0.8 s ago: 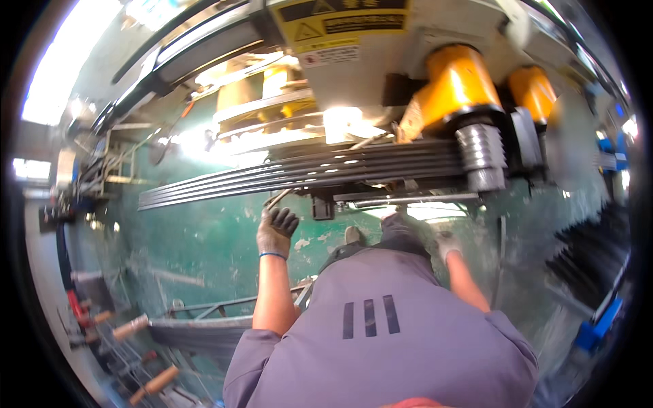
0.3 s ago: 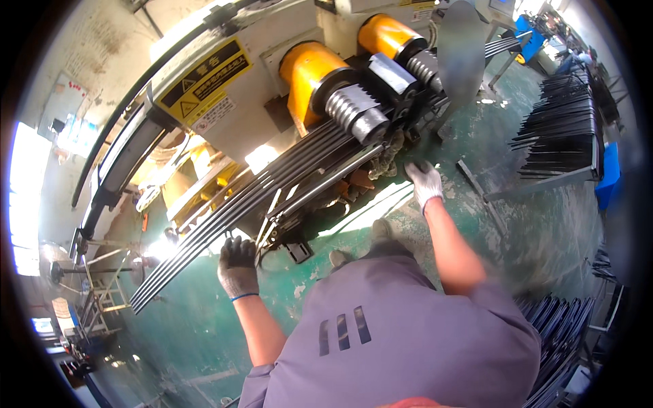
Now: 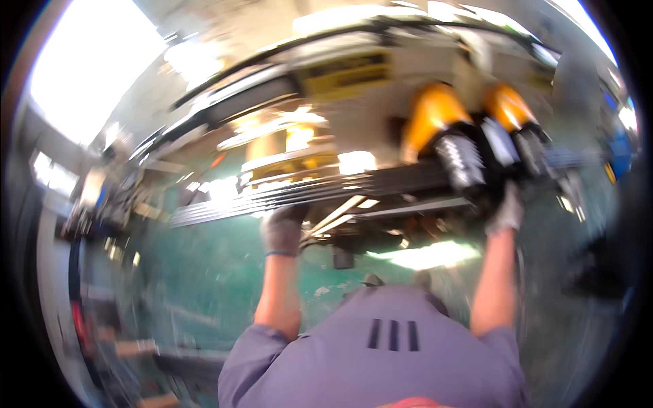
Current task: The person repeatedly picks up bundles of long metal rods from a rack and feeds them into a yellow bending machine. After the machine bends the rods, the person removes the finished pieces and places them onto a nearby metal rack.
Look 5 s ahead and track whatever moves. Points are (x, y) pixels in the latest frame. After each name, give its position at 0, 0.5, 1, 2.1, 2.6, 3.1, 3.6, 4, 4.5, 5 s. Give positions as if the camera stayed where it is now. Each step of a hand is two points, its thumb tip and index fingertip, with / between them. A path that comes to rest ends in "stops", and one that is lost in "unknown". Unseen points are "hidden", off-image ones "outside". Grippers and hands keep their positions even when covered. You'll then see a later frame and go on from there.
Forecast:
bundle of long dark metal rods: (492, 173) (494, 172) (484, 172) (482, 172) (478, 179) (485, 177) (491, 177) (493, 177) (498, 182) (567, 272)
left hand: (299, 211)/(299, 204) (231, 163)/(236, 153) (304, 2)/(299, 1) (491, 9)/outside (502, 9)/outside outside outside outside outside (491, 252)/(453, 192)
right hand: (510, 181)/(501, 178) (504, 162)/(488, 155) (488, 152)/(485, 145) (490, 150)/(488, 146) (491, 151)/(491, 147) (493, 151)/(494, 146) (473, 165)/(471, 159) (470, 171)/(469, 162) (473, 164)/(472, 159) (529, 240)/(526, 238)

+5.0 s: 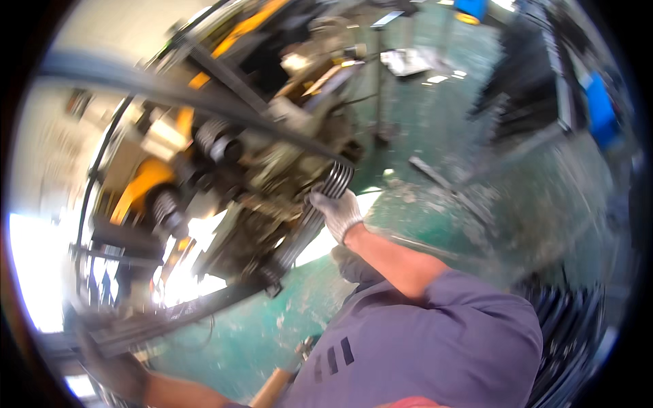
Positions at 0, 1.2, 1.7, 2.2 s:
bundle of long dark metal rods: (308, 226) (564, 103) hidden hidden
left hand: (81, 315)/(81, 298) (427, 241)/(421, 237) outside outside
right hand: (320, 190)/(318, 189) (565, 91)/(567, 88) (420, 233)/(418, 227) (324, 342)/(311, 334)

